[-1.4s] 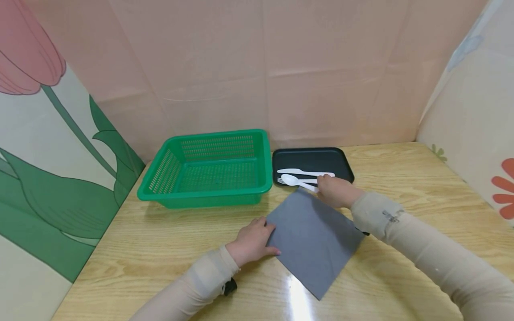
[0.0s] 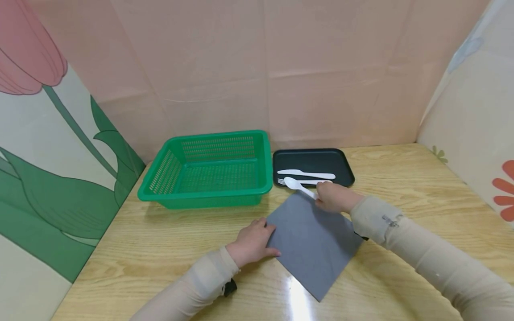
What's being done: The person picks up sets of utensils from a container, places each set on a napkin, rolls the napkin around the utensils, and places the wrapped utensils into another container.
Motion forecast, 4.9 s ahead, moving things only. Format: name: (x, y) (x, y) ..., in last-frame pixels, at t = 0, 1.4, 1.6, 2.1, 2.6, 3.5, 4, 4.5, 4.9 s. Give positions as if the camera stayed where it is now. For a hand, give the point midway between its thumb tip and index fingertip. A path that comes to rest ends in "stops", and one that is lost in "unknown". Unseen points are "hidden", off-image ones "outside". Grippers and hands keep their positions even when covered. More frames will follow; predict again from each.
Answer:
white plastic spoon: (308, 193) (309, 198) (308, 199) (306, 202) (306, 205) (303, 209) (302, 210) stops
right hand: (329, 200) (326, 207) (325, 208) (322, 212) (321, 215) (318, 222) (316, 224) stops

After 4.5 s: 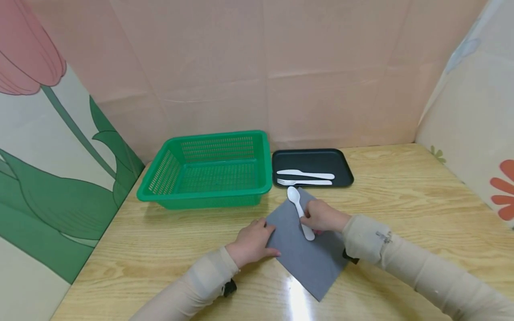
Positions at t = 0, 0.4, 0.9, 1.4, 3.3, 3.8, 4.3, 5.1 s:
right hand: (313, 224) (312, 225) (310, 226) (307, 226) (306, 225) (307, 223) (309, 220) (313, 209)

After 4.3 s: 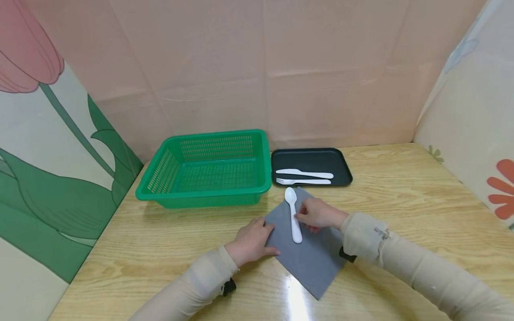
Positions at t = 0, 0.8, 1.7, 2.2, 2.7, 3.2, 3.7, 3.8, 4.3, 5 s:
right hand: (308, 219) (312, 208) (319, 197) (322, 192) (322, 189) (323, 186) (324, 183) stops

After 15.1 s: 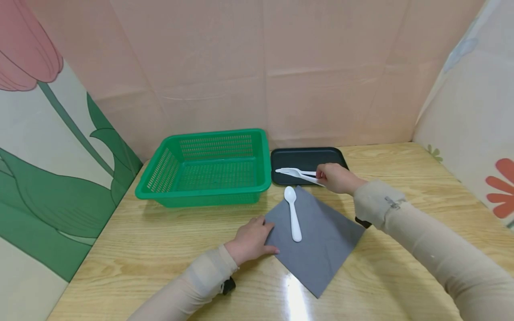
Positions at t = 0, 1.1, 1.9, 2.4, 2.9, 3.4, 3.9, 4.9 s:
white plastic fork: (311, 180) (311, 182) (311, 185) (312, 187) (312, 188) (312, 189) (312, 192) (312, 196)
right hand: (327, 181) (327, 184) (328, 188) (329, 191) (329, 193) (329, 194) (329, 196) (328, 200)

